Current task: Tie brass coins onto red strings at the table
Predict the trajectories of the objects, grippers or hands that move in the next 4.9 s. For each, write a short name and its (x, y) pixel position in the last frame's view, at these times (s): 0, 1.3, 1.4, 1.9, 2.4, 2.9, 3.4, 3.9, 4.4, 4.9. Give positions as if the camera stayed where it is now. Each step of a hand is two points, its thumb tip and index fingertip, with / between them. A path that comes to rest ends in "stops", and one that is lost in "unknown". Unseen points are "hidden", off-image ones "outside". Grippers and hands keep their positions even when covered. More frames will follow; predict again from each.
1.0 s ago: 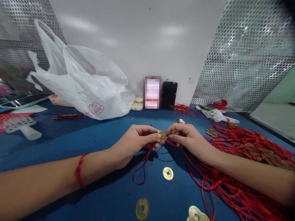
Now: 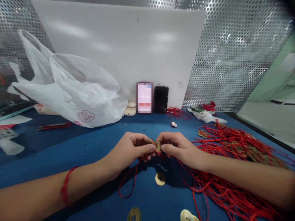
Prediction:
red string with tied brass coins: (156, 149) (146, 140) (144, 138) (147, 138) (148, 138) (149, 139) (150, 142) (149, 141) (152, 145) (151, 142)
left hand: (160, 147)/(156, 150) (150, 138)/(148, 141) (149, 136)/(146, 139) (152, 136)/(150, 138) (152, 136)/(150, 139) (153, 136)/(151, 139) (154, 140)/(153, 142) (154, 139)/(152, 142) (156, 143)/(154, 146) (154, 141)/(150, 143)
right hand: (158, 149)/(159, 151) (185, 118)/(185, 119) (187, 118)/(186, 117) (180, 116)/(182, 111) (161, 152)/(158, 156) (184, 106)/(180, 107) (161, 143)/(171, 161) (162, 147)/(167, 164) (156, 152)/(164, 168) (157, 159)/(166, 174)

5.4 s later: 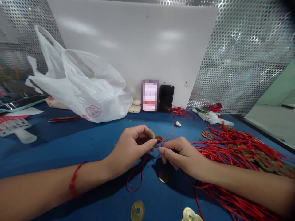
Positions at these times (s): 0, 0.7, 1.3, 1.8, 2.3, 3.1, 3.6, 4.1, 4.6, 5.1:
red string with tied brass coins: (157, 141) (158, 142) (159, 144) (159, 147) (161, 148) (159, 143) (156, 154) (156, 148) (156, 147) (154, 140)
brass coin with square hole: (163, 176) (163, 176) (163, 176) (163, 176) (163, 176) (163, 176) (163, 176) (163, 176) (163, 177) (161, 163)
left hand: (159, 141)/(154, 143) (159, 141)/(157, 144) (160, 145)/(158, 148) (160, 148)/(157, 149) (163, 148)/(159, 151) (162, 145)/(156, 146) (167, 149)/(160, 150) (161, 142)/(157, 145) (160, 142)/(156, 145) (158, 135)/(155, 139)
right hand: (159, 150)/(165, 166) (159, 147)/(168, 163) (161, 144)/(163, 143) (160, 145)/(162, 147) (183, 118)/(185, 125) (159, 150)/(156, 145) (162, 144)/(166, 156) (163, 154)/(161, 161) (166, 182)/(160, 172) (159, 167)/(169, 166)

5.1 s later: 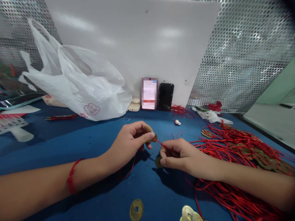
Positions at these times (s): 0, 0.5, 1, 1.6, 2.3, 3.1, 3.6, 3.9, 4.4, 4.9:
red string with tied brass coins: (153, 139) (155, 144) (155, 144) (155, 143) (156, 146) (157, 147) (152, 146) (154, 142) (154, 159) hidden
brass coin with square hole: (159, 161) (163, 148) (162, 149) (162, 147) (162, 148) (162, 145) (160, 141) (163, 136) (164, 153) hidden
left hand: (157, 134)/(154, 137) (161, 140)/(155, 144) (161, 139)/(155, 143) (161, 139)/(155, 142) (161, 141)/(156, 145) (163, 146)/(159, 147) (161, 141)/(156, 142) (163, 138)/(157, 138) (167, 151)/(158, 146) unknown
right hand: (158, 166)/(168, 164) (165, 147)/(168, 149) (163, 147)/(167, 150) (164, 146)/(167, 149) (164, 146)/(168, 149) (164, 147)/(166, 148) (164, 137)/(167, 146) (165, 136)/(163, 133) (219, 159)/(199, 140) unknown

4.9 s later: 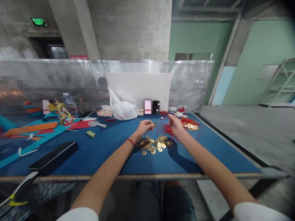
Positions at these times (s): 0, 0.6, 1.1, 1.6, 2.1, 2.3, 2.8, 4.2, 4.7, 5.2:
red string with tied brass coins: (150, 128) (150, 128) (154, 130) (153, 130) (153, 130) (154, 131) (155, 133) (149, 129) (150, 128) (152, 128)
brass coin with square hole: (154, 125) (153, 125) (157, 128) (156, 128) (156, 128) (156, 129) (157, 131) (151, 126) (152, 126) (154, 126)
left hand: (156, 125)/(153, 125) (154, 125)/(152, 126) (156, 128)/(155, 128) (156, 128)/(154, 128) (156, 127)/(154, 128) (156, 128)/(155, 129) (159, 131)/(156, 132) (153, 126)/(150, 127) (154, 126)/(152, 127) (155, 126)/(153, 127)
right hand: (168, 115)/(170, 115) (162, 122)/(163, 125) (159, 126)/(158, 129) (159, 129)/(157, 131) (159, 130)/(157, 131) (158, 130)/(157, 131) (157, 132)/(158, 134) (175, 123)/(176, 122) (155, 136)/(153, 135) (168, 117)/(166, 118)

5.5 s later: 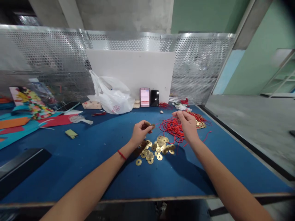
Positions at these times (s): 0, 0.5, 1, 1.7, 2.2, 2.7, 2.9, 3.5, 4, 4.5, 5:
left hand: (154, 126)/(152, 127) (155, 129)/(153, 131) (155, 130)/(153, 131) (156, 131)/(154, 133) (156, 129)/(154, 131) (154, 128)/(152, 130) (154, 129)/(153, 131) (156, 130)/(154, 132) (157, 131)/(156, 132) (158, 131)/(156, 132) (157, 130)/(152, 128)
right hand: (177, 111)/(172, 114) (157, 129)/(163, 138) (158, 132)/(163, 140) (158, 133)/(162, 142) (158, 129)/(160, 131) (159, 130)/(162, 134) (158, 132)/(162, 136) (159, 129)/(161, 132) (159, 130)/(158, 131) (157, 130)/(158, 131) (157, 131)/(157, 130)

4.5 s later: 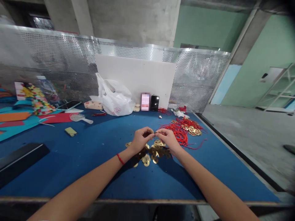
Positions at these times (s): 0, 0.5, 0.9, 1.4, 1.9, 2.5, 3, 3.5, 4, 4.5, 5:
left hand: (155, 135)/(154, 135) (155, 134)/(150, 132) (155, 136)/(153, 131) (155, 136)/(154, 132) (156, 136)/(154, 133) (156, 135)/(155, 133) (152, 131)/(152, 129) (154, 134)/(154, 130) (155, 132)/(155, 135) (155, 135)/(152, 136) (155, 137)/(153, 137)
right hand: (155, 134)/(156, 135) (155, 134)/(155, 134) (154, 133)/(155, 136) (154, 134)/(156, 136) (154, 134)/(156, 137) (157, 131)/(159, 133) (179, 124)/(180, 127) (153, 137)/(151, 130) (156, 133)/(157, 136) (156, 132)/(158, 136) (158, 134)/(161, 139)

